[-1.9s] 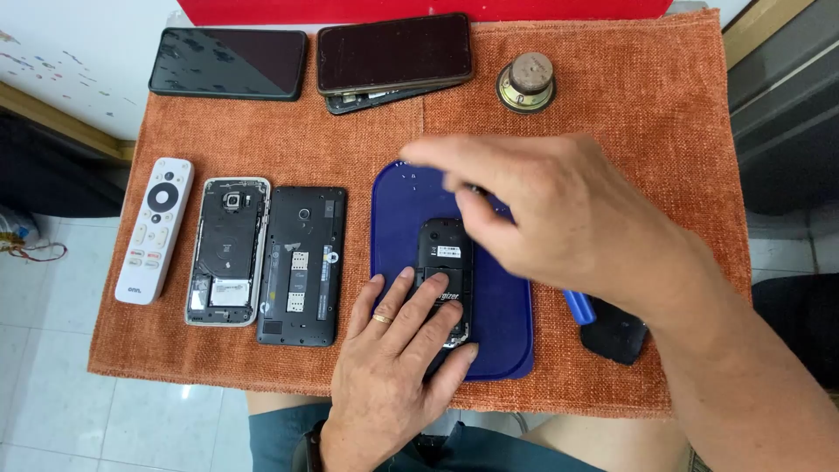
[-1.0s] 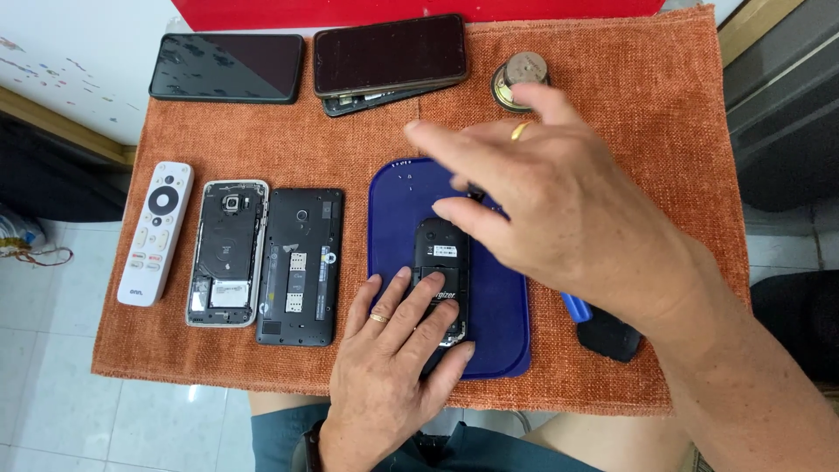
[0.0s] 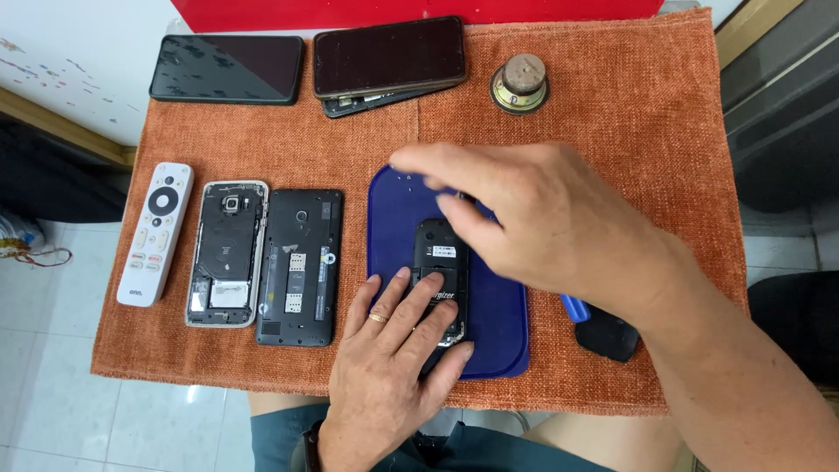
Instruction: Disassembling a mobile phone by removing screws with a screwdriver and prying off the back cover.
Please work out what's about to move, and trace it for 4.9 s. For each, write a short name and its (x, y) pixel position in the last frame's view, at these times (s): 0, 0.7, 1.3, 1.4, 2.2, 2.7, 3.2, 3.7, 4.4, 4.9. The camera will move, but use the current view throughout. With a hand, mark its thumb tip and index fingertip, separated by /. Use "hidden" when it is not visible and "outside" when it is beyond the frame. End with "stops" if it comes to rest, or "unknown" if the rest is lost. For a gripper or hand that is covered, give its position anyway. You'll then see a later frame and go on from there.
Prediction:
black precision screwdriver: (465, 198) (467, 199) (471, 191) (460, 203) (460, 210) (472, 195) (473, 195) (466, 204) (484, 191) (478, 192)
right hand: (444, 193)/(397, 161) (449, 192)/(403, 166) (450, 174)/(411, 153) (451, 199)/(391, 169) (459, 203)/(390, 176) (437, 198)/(413, 144) (426, 192)/(433, 150) (464, 198)/(393, 167) (441, 188)/(438, 147) (463, 171)/(420, 151)

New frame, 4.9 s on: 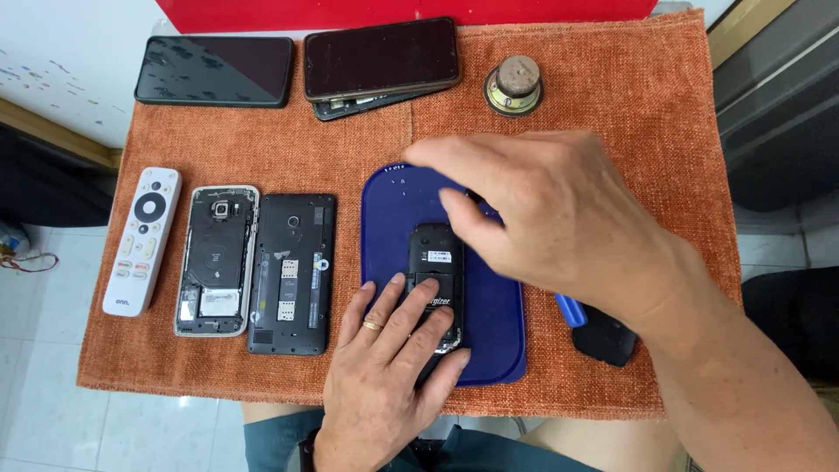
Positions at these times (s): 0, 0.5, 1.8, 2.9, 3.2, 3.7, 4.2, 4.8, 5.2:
black precision screwdriver: (473, 197) (462, 210) (467, 201) (471, 199) (466, 207) (475, 195) (468, 210) (472, 193) (475, 185)
right hand: (458, 175)/(415, 155) (433, 194)/(395, 158) (463, 196)/(391, 163) (449, 189)/(401, 158) (459, 196)/(389, 165) (452, 181)/(408, 157) (433, 197)/(403, 164) (434, 201)/(405, 145) (461, 189)/(408, 136)

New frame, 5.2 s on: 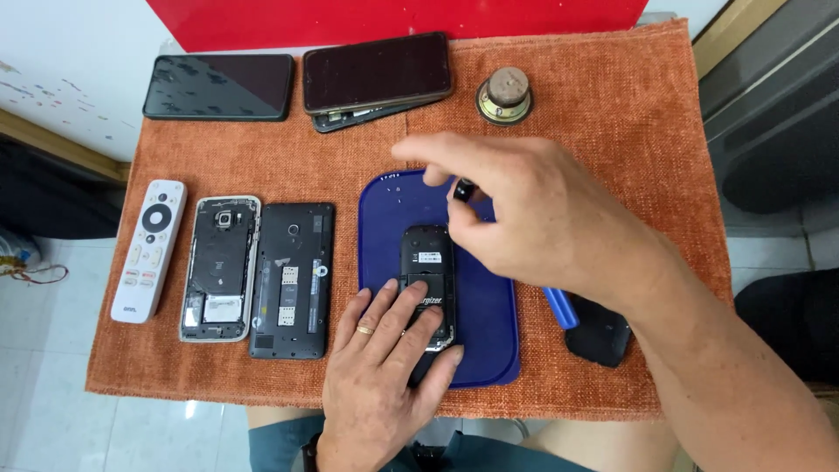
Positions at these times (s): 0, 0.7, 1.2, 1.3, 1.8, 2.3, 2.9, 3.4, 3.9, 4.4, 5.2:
black precision screwdriver: (463, 191) (460, 195) (463, 176) (465, 167) (482, 141) (489, 119) (540, 86) (555, 68) (550, 74) (547, 81) (518, 114)
left hand: (461, 344)/(441, 314) (463, 345)/(440, 314) (457, 349)/(439, 315) (437, 365)/(427, 317) (442, 203)/(427, 174) (412, 152)/(394, 111) (400, 159)/(399, 176) (385, 161)/(419, 184) (426, 163)/(426, 181) (431, 151)/(410, 175) (422, 166)/(406, 177)
right hand: (451, 195)/(398, 145) (457, 202)/(392, 145) (468, 172)/(399, 123) (465, 170)/(409, 103) (474, 143)/(437, 67) (485, 104)/(472, 26) (542, 36)/outside (550, 26)/outside (543, 35)/outside (540, 39)/outside (513, 78)/(511, 48)

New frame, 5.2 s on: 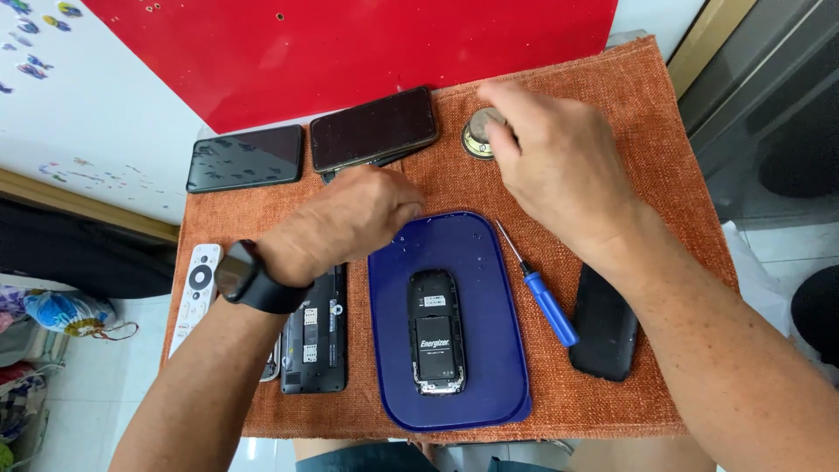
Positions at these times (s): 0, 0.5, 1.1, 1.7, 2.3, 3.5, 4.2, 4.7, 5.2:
black precision screwdriver: (483, 158) (472, 175) (420, 242) hidden hidden (391, 246) (393, 254) (380, 262) (388, 259)
left hand: (420, 205)/(409, 217) (448, 417)/(427, 367) (460, 391)/(436, 366) (459, 389)/(434, 367) (459, 387)/(435, 367) (456, 389)/(432, 368) (463, 386)/(437, 367) (462, 387)/(435, 365) (447, 442)/(436, 415)
right hand: (483, 122)/(477, 99) (449, 148)/(436, 109) (393, 234)/(371, 202) (381, 251)/(401, 256) (379, 263)/(353, 258) (375, 260)/(346, 213) (359, 244)/(354, 234) (385, 249)/(335, 237) (373, 244)/(331, 232)

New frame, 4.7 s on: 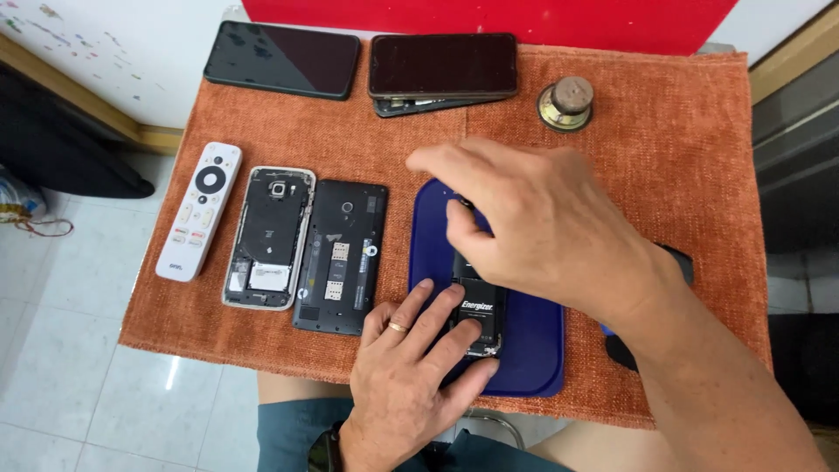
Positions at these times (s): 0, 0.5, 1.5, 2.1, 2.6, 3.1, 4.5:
black precision screwdriver: (465, 205) (475, 203) (476, 200) (490, 200) (483, 207) hidden hidden
left hand: (498, 354)/(475, 327) (493, 406)/(483, 377) (494, 366)/(489, 332) (497, 364)/(488, 332) stops
right hand: (473, 192)/(422, 164) (458, 183)/(419, 157) (453, 198)/(422, 164) (449, 183)/(446, 164) (468, 207)/(425, 173) (457, 177)/(440, 161) (480, 211)/(403, 177)

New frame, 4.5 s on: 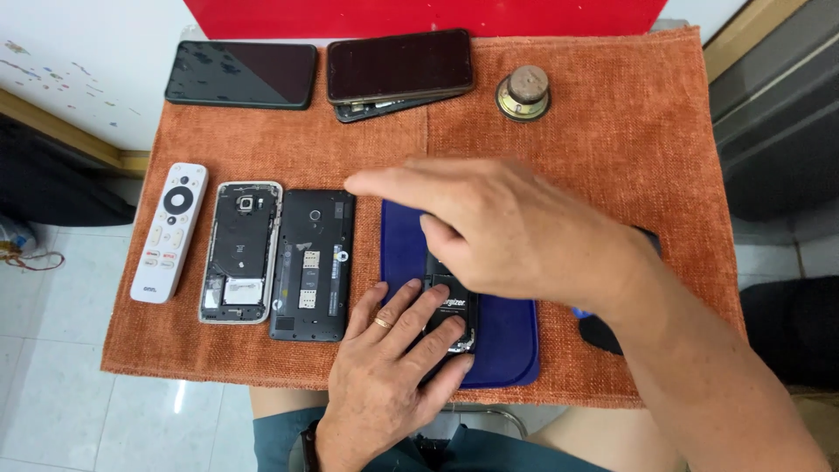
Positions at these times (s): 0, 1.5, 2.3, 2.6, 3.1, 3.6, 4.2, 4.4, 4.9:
black precision screwdriver: hidden (437, 193) hidden hidden (444, 199) (449, 175) (447, 182) (446, 185) (443, 192)
right hand: (431, 207)/(350, 181) (404, 184)/(391, 151) (419, 183)/(378, 164) (416, 183)/(390, 154) (417, 193)/(377, 155) (408, 181)/(402, 142) (409, 208)/(380, 165) (427, 199)/(363, 174) (412, 186)/(395, 164)

